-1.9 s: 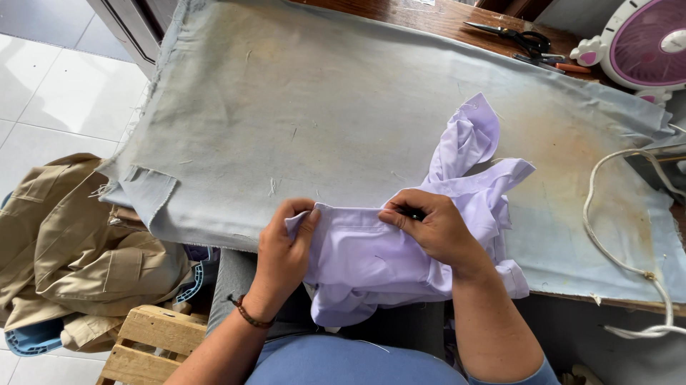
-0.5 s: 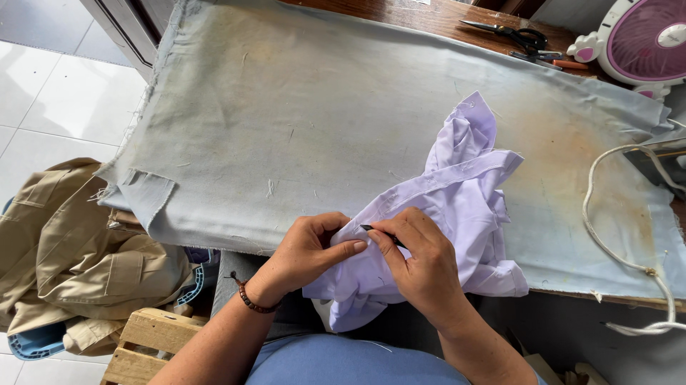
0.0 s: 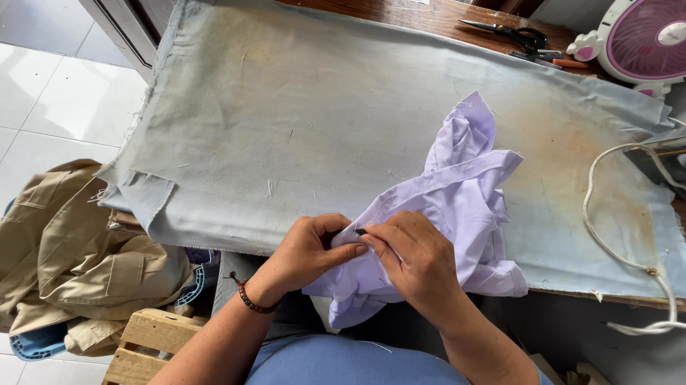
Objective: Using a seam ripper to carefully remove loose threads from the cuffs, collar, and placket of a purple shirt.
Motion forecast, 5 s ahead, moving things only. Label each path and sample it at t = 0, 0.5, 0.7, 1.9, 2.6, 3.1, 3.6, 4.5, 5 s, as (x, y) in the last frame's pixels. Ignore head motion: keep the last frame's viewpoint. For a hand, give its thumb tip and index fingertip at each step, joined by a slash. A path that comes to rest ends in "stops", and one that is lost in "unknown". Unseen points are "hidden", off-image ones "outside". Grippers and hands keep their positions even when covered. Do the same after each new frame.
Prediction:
light purple shirt: (439, 209) (419, 233) (433, 209) (444, 201) (440, 200) (441, 202) (432, 227) (424, 217) (422, 215)
small black thread snips: (371, 235) (416, 206) (402, 212) (402, 213) (396, 217) (410, 213) (419, 209) (419, 203) (416, 203)
left hand: (366, 247)/(366, 242) (335, 244)/(341, 232) (385, 243)/(384, 213) (375, 220)/(385, 218) (377, 222)/(384, 221) (375, 230)/(386, 224) (391, 224)/(393, 201) (375, 201)/(383, 194) (376, 205)/(386, 197)
right hand: (368, 234)/(368, 228) (389, 215)/(393, 211) (375, 217)/(380, 216) (395, 206)/(395, 204) (389, 215)/(390, 211) (376, 220)/(384, 212) (391, 211)/(396, 208) (411, 202)/(409, 185) (407, 199)/(410, 194)

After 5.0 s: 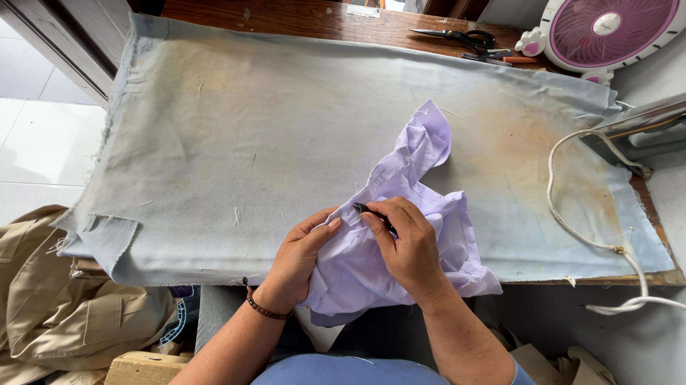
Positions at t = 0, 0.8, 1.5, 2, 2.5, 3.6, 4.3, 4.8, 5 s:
light purple shirt: (386, 225) (378, 242) (373, 236) (373, 237) (372, 240) (386, 235) (376, 235) (372, 247) (375, 236)
small black thread snips: (375, 215) (379, 204) (379, 207) (377, 209) (367, 211) (418, 198) (404, 211) (411, 230) (403, 205)
left hand: (339, 221)/(350, 211) (360, 222)/(360, 195) (348, 208)/(356, 204) (353, 209)/(360, 206) (355, 210)/(364, 206) (375, 211)/(376, 212) (364, 199)/(360, 197) (353, 183)/(355, 191) (351, 183)/(353, 189)
right hand: (365, 212)/(368, 207) (351, 207)/(358, 206) (366, 206)/(368, 200) (368, 205)/(370, 202) (365, 208)/(367, 209) (380, 205)/(392, 176) (380, 191)/(381, 189) (366, 232)/(369, 232) (401, 207)/(398, 179)

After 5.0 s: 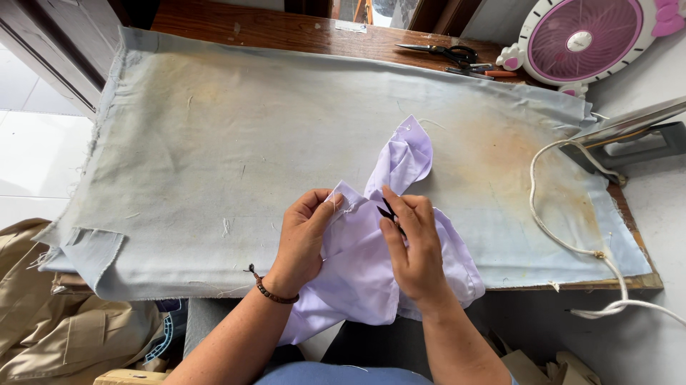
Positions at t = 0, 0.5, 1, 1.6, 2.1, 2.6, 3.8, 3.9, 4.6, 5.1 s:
light purple shirt: (364, 246) (361, 251) (361, 251) (361, 254) (361, 255) (370, 248) (348, 241) stops
small black thread snips: (390, 215) (369, 218) (365, 214) (371, 213) (368, 213) (443, 232) (435, 210) (436, 211) (438, 205) (376, 263)
left hand: (340, 194)/(342, 200) (340, 201)/(337, 199) (343, 204)/(339, 204) (353, 214)/(348, 207) (354, 216)/(355, 211) (349, 217)/(353, 228) (227, 195)/(239, 210) (229, 201)/(240, 215) (327, 174)/(339, 179) (293, 217)/(288, 195)
right hand: (388, 217)/(385, 190) (364, 221)/(370, 208) (364, 216)/(369, 207) (366, 214)/(372, 201) (369, 214)/(371, 205) (425, 212)/(404, 245) (430, 191)/(423, 190) (431, 193)/(424, 190) (427, 195)/(422, 185) (347, 267)/(347, 266)

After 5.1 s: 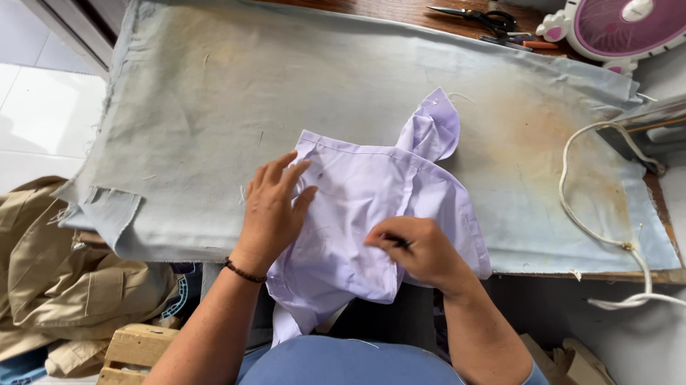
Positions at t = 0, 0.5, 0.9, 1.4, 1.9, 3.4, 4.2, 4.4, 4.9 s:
light purple shirt: (370, 214) (391, 218) (402, 212) (372, 271) (351, 287) (352, 149) (344, 164) (349, 161) (351, 155)
small black thread snips: (398, 241) (427, 168) (444, 126) (452, 172) (478, 320) (357, 226) (372, 223) (409, 219) (360, 190)
left hand: (312, 188)/(308, 164) (361, 233)/(387, 222) (383, 271)/(384, 220) (375, 261)/(351, 240) (329, 367)/(334, 272) (322, 195)/(324, 179) (279, 190)/(275, 170) (323, 211)/(328, 205) (308, 197)/(316, 190)
right hand: (368, 242)/(368, 241) (415, 117)/(457, 106) (424, 124)/(428, 137) (378, 284)/(381, 259) (417, 363)/(423, 314) (328, 207)/(335, 196) (337, 232)/(355, 236) (349, 228)/(370, 188) (362, 206)/(360, 165)

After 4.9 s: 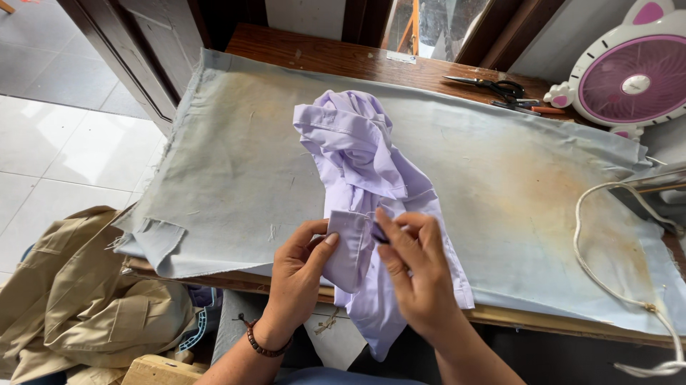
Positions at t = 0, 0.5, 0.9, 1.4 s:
small black thread snips: (382, 234) (374, 238) (374, 238) (405, 245)
left hand: (333, 238)/(341, 232) (348, 243)/(356, 244) (350, 244)/(359, 246) (355, 246)/(362, 250)
right hand: (383, 248)/(382, 213) (375, 246)/(382, 232) (374, 244)/(381, 233) (368, 248)/(376, 222)

